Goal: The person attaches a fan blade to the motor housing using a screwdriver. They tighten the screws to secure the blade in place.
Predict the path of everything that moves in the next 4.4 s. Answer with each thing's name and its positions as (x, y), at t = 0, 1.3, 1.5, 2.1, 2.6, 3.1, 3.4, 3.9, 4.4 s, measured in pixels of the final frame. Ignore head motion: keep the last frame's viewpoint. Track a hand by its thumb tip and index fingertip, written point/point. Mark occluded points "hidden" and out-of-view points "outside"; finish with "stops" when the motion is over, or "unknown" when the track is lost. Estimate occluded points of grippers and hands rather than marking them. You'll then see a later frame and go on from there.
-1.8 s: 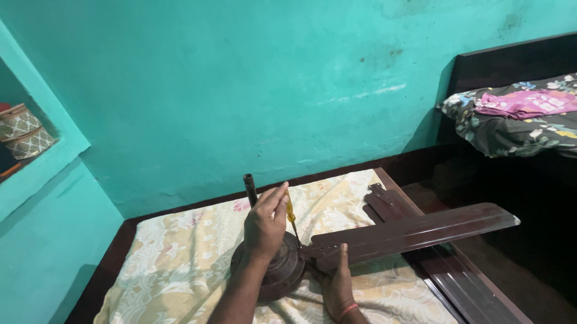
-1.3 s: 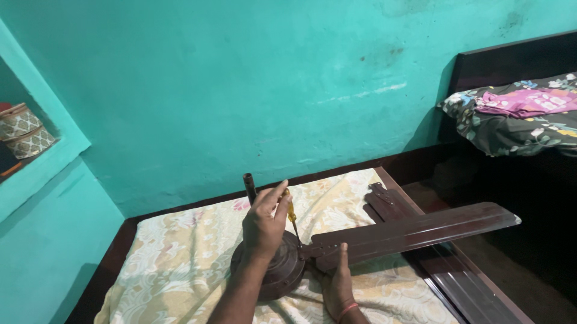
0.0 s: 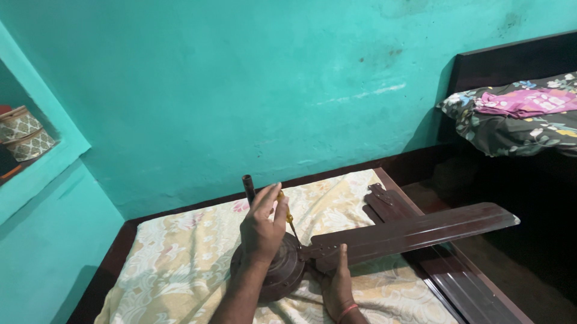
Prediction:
yellow-handled screwdriver: (289, 217) (290, 218) (290, 218) (290, 216) (288, 216) (288, 217) (292, 216) (287, 218) (311, 295)
left hand: (284, 198)/(278, 184) (283, 200)/(281, 185) (283, 200)/(281, 186) (282, 201)/(282, 184) (281, 198)/(280, 182) (281, 197)/(279, 184) (286, 202)/(285, 183) (277, 202)/(276, 184) (301, 280)/(300, 257)
right hand: (344, 246)/(316, 244) (314, 264)/(314, 280) (313, 254)/(322, 248) (300, 252)/(302, 244) (299, 250)/(300, 245) (299, 250)/(301, 246) (300, 250)/(302, 247) (303, 256)/(303, 253) outside

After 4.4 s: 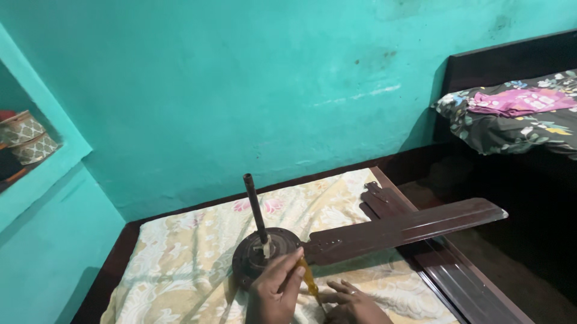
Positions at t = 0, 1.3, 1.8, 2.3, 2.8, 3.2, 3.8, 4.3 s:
yellow-handled screwdriver: (311, 284) (281, 224) (283, 222) (284, 222) (285, 223) stops
left hand: (301, 271)/(299, 249) (271, 211)/(267, 197) (273, 209)/(271, 195) (275, 210)/(273, 196) (276, 212)/(276, 197) (277, 211)/(277, 197) (287, 210)/(286, 193) (285, 211)/(285, 190)
right hand: (333, 320)/(331, 317) (302, 260)/(302, 245) (301, 260)/(301, 245) (302, 260)/(302, 245) (301, 260)/(303, 243) (301, 261)/(302, 244) (307, 270)/(301, 242) (310, 270)/(301, 244)

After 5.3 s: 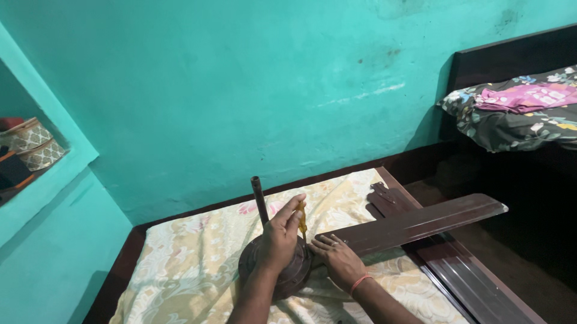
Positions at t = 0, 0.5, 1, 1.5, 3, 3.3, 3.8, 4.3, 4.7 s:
dark brown fan blade: (409, 224) (408, 223) (404, 226) (406, 227) (402, 230) stops

